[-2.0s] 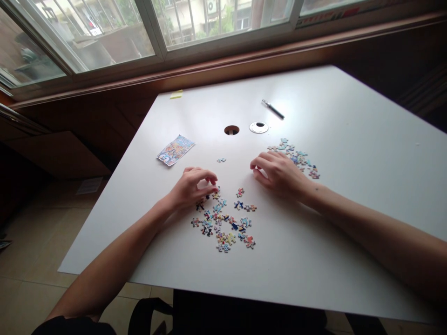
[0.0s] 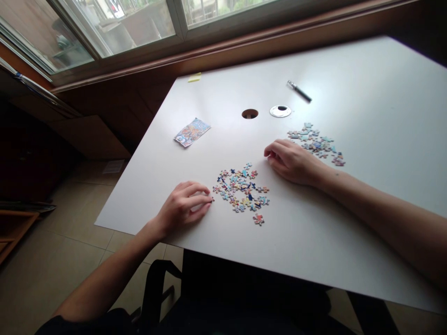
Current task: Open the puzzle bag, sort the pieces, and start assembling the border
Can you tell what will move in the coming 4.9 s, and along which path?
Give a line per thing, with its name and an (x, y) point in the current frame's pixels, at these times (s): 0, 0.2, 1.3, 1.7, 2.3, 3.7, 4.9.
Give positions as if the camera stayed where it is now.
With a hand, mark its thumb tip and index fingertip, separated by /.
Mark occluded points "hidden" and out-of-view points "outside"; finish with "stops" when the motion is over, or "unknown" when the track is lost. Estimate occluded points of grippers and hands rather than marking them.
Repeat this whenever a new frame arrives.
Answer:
left hand: (207, 205)/(212, 204) (206, 202)/(214, 194) (213, 197)/(224, 181) (214, 182)/(226, 169) (212, 193)/(234, 186) (226, 209)/(250, 206) (227, 195)/(243, 187)

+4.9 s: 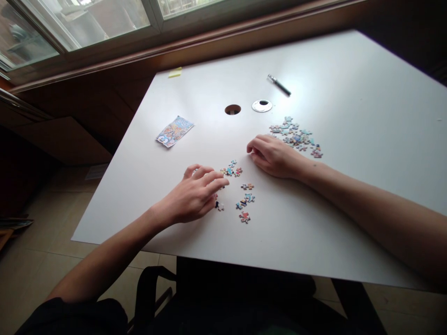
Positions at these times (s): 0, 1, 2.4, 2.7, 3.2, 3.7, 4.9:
pile of colorful puzzle pieces: (230, 189) (223, 196) (221, 186) (228, 177) (187, 173) (165, 173) (163, 156)
pile of bluish puzzle pieces: (296, 136) (296, 136) (296, 136) (296, 136) (296, 136) (296, 136) (281, 133)
left hand: (213, 195)/(229, 186) (220, 185)/(239, 175) (233, 208)/(230, 167) (251, 193)/(246, 162) (200, 195)/(189, 158) (186, 194)/(173, 156) (277, 174)/(266, 127)
right hand: (255, 155)/(248, 155) (254, 155)/(249, 155) (253, 156)/(248, 156) (255, 155)/(250, 155) (218, 190)/(218, 163) (173, 163)/(177, 146) (278, 139)/(286, 120)

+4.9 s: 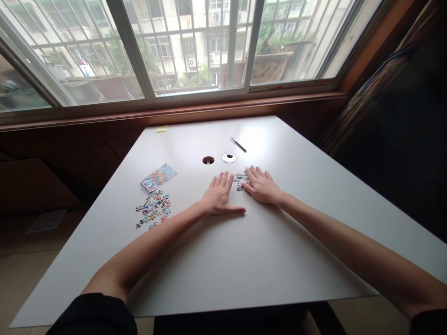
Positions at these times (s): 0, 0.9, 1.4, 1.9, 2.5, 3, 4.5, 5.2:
puzzle reference picture card: (159, 178) (202, 173) (233, 169) (249, 176) (241, 176) stops
pile of bluish puzzle pieces: (244, 180) (196, 208) (205, 215) (211, 215) (211, 210) (211, 207) (211, 200) (211, 197)
right hand: (242, 184)/(246, 170) (199, 219)/(190, 203) (233, 174)/(235, 163) (253, 179)/(251, 176) (224, 219)/(220, 213) (233, 215)/(227, 214) (231, 216)/(220, 207) (232, 230)/(218, 218)

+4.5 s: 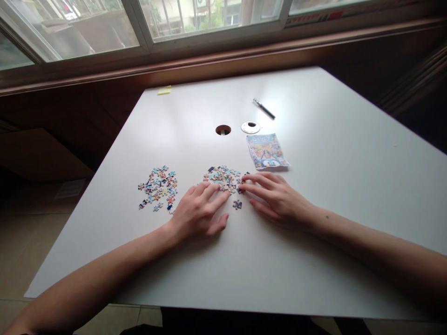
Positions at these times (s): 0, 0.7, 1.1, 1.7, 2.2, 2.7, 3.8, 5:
pile of bluish puzzle pieces: (226, 181) (226, 170) (226, 165) (221, 160) stops
left hand: (226, 214)/(229, 194) (217, 206)/(219, 187) (219, 208)/(226, 187) (220, 175)/(220, 174) (218, 169)/(219, 166) (211, 173)/(212, 168) (202, 178)/(199, 170) (197, 166)/(198, 169)
right hand: (253, 201)/(239, 190) (253, 218)/(235, 203) (254, 197)/(244, 181) (255, 196)/(242, 183) (230, 172)/(226, 170) (240, 166)/(234, 166) (237, 171)/(232, 173) (231, 175)/(227, 178)

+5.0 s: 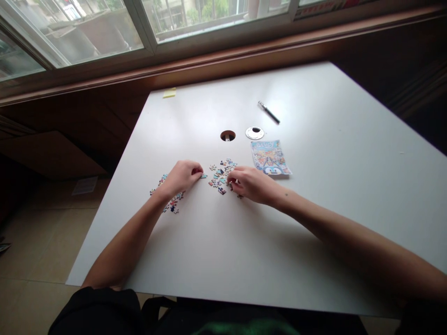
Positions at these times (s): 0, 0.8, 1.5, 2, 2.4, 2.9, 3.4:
left hand: (203, 173)/(204, 176) (214, 182)/(215, 185) (219, 189)/(220, 190) (210, 186)/(211, 187) (217, 175)/(217, 173) (203, 170)/(203, 171) (205, 178)/(206, 182)
right hand: (235, 183)/(231, 185) (251, 170)/(248, 172) (256, 181)/(255, 182) (260, 187)/(255, 190) (264, 183)/(263, 186) (266, 181)/(265, 184) (262, 179)/(264, 182)

